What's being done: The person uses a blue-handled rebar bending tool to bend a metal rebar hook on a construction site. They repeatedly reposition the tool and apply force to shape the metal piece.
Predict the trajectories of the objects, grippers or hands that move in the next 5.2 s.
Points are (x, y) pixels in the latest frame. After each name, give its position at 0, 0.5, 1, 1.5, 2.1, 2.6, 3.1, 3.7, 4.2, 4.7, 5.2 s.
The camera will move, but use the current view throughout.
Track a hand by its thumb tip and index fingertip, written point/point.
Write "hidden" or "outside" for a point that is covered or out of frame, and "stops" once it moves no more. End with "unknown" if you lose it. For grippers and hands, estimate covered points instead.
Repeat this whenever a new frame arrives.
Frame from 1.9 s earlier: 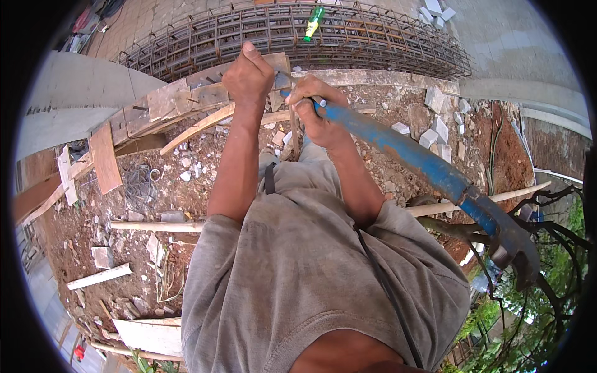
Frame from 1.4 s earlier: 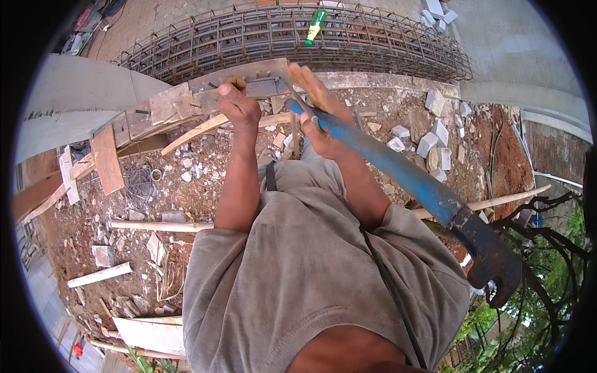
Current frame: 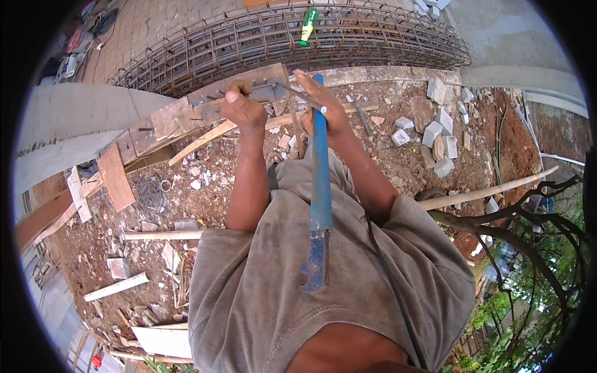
blue-handled rebar bending tool: (321, 159) (297, 157) (323, 150) (341, 83) (316, 59) (323, 62) (310, 66) (318, 59) (335, 52) (300, 48) (296, 53)
bent steel rebar stirrup: (269, 86) (273, 84) (272, 83) (283, 107) (263, 90) (252, 112) (245, 114) (250, 111) (247, 118) stops
left hand: (225, 91)/(249, 93) (219, 52)/(242, 64) (213, 83)/(242, 89) (254, 109)/(260, 111) (224, 119)/(248, 121) (225, 146)/(243, 141) (205, 137)/(218, 134) (202, 125)/(211, 130) (200, 126)/(209, 135) stops
right hand: (302, 114)/(298, 79) (296, 106)/(288, 90) (323, 106)/(325, 95) (322, 111)/(315, 115) (309, 100)/(292, 90) (326, 84)/(323, 85) (310, 79)/(315, 81) (330, 80)/(338, 78) (335, 59)/(344, 49) (308, 45)/(312, 29) (307, 48)/(310, 28)

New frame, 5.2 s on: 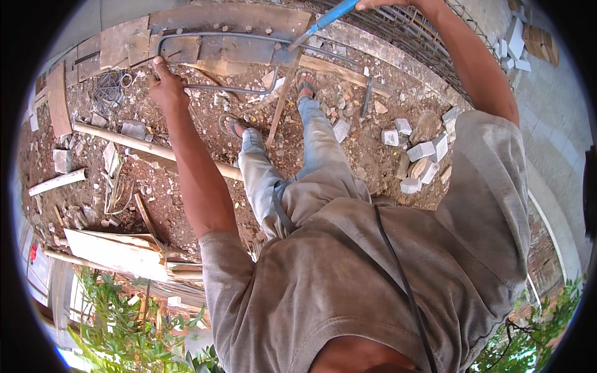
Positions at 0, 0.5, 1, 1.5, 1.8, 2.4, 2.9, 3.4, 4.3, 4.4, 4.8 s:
blue-handled rebar bending tool: (345, 7) (344, 9) (347, 11) (355, 9) (361, 6) (360, 10) (360, 15) (375, 41) (347, 93) (346, 93) (342, 94)
bent steel rebar stirrup: (224, 62) (226, 61) (222, 60) (223, 58) (222, 59) (223, 60) (226, 58) (228, 55) stops
left hand: (157, 58)/(168, 71) (271, 83)/(233, 33) (258, 94)/(206, 40) (257, 97)/(243, 34) (255, 98)/(245, 38) (256, 97)/(248, 37) (254, 97)/(244, 37) (253, 95)/(244, 35) stops
right hand: (366, 12)/outside (365, 11)/outside (369, 13)/outside (371, 14)/outside outside outside (396, 2)/outside (402, 46)/(425, 41) (361, 119)/(379, 137) (359, 122)/(377, 141) (352, 127)/(370, 146)

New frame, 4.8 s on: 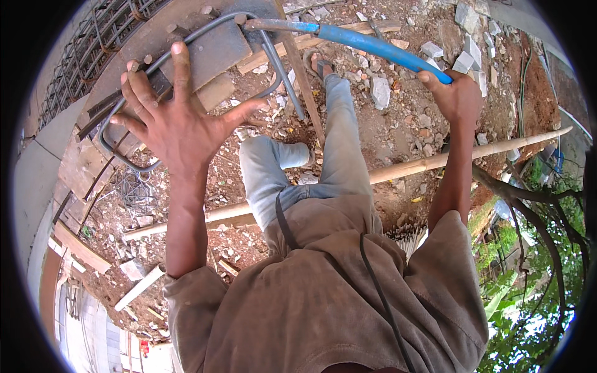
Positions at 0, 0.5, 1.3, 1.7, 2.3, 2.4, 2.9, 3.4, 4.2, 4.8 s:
blue-handled rebar bending tool: (368, 44) (375, 43) (373, 53) (384, 42) (308, 16) outside hidden (201, 1) outside outside
bent steel rebar stirrup: (193, 82) (187, 87) (183, 87) (185, 89) (190, 93) (184, 93) (253, 135) (247, 100) (248, 94) (254, 92)
left hand: (262, 112)/(188, 43) (266, 105)/(191, 43) (264, 108)/(187, 42) (245, 101)/(181, 41) (233, 116)/(168, 46) (237, 107)/(143, 54) (327, 111)/(152, 148) (199, 106)/(209, 110) (204, 94)/(212, 104) (204, 100)/(216, 112)
right hand: (411, 77)/(438, 89) (413, 73)/(443, 86) (405, 87)/(437, 95) (412, 67)/(438, 75) (308, 88)/(308, 81) (312, 88)/(306, 77) (342, 39)/(347, 38) (256, 17)/(276, 4) (420, 10)/(424, 12) unknown

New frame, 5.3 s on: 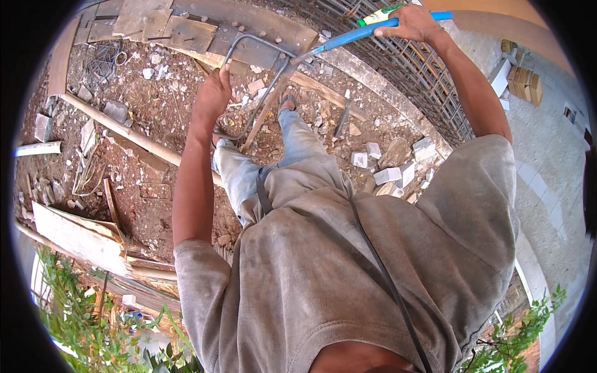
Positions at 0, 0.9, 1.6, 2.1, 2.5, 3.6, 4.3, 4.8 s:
blue-handled rebar bending tool: (371, 30) (370, 36) (364, 81) (375, 73) (370, 80) (341, 103) (355, 122) (351, 127)
left hand: (227, 65)/(224, 76) (225, 63)/(219, 79) (227, 61)/(220, 80) (229, 63)/(225, 76) (228, 65)/(223, 82) (231, 59)/(223, 80) stops
right hand: (383, 35)/(402, 26) (400, 39)/(420, 26) (378, 96)/(401, 97) (404, 91)/(422, 91) (401, 92)/(413, 99) (346, 131)/(361, 137) (362, 149)/(379, 166) (371, 162)/(375, 176)

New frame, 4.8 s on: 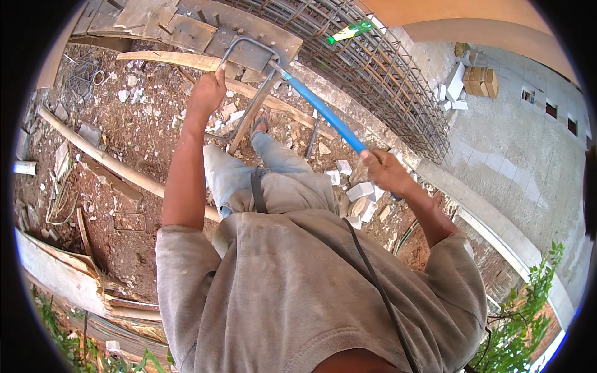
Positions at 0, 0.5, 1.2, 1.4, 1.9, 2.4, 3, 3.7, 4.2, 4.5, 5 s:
blue-handled rebar bending tool: (336, 123) (311, 140) (292, 136) (314, 140) (332, 55) (295, 36) (308, 78) (375, 65) (363, 73) (317, 126) (333, 134)
bent steel rebar stirrup: (238, 86) (238, 89) (240, 85) (240, 86) (249, 103) (220, 128) (190, 120) (298, 102) (260, 51) (232, 21) (296, 22)
left hand: (223, 65)/(214, 85) (225, 64)/(214, 85) (227, 63)/(215, 82) (225, 63)/(214, 79) (226, 81)/(224, 111) (183, 109)/(232, 109) (175, 70)/(241, 121) (268, 71)/(279, 92) (220, 33)/(224, 73) (190, 10)/(197, 44) outside/(279, 17)
right hand: (359, 152)/(363, 168) (326, 170)/(328, 192) (301, 176)/(303, 198) (327, 174)/(331, 192) (307, 93)/(307, 99) (259, 63)/(251, 72) (264, 130)/(271, 103) (338, 71)/(334, 80) (334, 93)/(333, 93) (320, 156)/(319, 155) (337, 169)/(339, 159)

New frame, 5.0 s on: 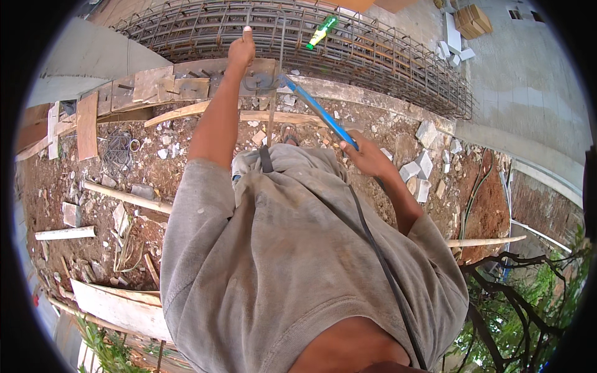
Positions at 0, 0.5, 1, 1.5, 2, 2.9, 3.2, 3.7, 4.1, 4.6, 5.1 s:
blue-handled rebar bending tool: (328, 119) (311, 121) (297, 129) (315, 120) (333, 111) (330, 96) (326, 101) (327, 96) (329, 103) (326, 107) (345, 106)
bent steel rebar stirrup: (264, 48) (262, 49) (259, 48) (273, 51) (272, 53) (255, 61) (254, 62) (255, 62) (261, 62) (255, 68) (266, 52)
left hand: (248, 29)/(251, 50) (249, 31)/(248, 48) (246, 27)/(252, 49) (260, 28)/(264, 49) (260, 30)/(258, 47) (243, 42)/(236, 56) (241, 45)/(235, 60) (245, 45)/(239, 59) (250, 46)/(243, 59) (245, 51)/(238, 63) (258, 29)/(250, 49)
right hand: (341, 146)/(345, 139) (327, 147)/(333, 141) (303, 160)/(314, 148) (326, 150)/(334, 138) (349, 131)/(350, 117) (358, 110)/(354, 100) (355, 110)/(351, 104) (357, 108)/(353, 101) (359, 117)/(356, 106) (354, 116)/(351, 110) (359, 118)/(361, 111)

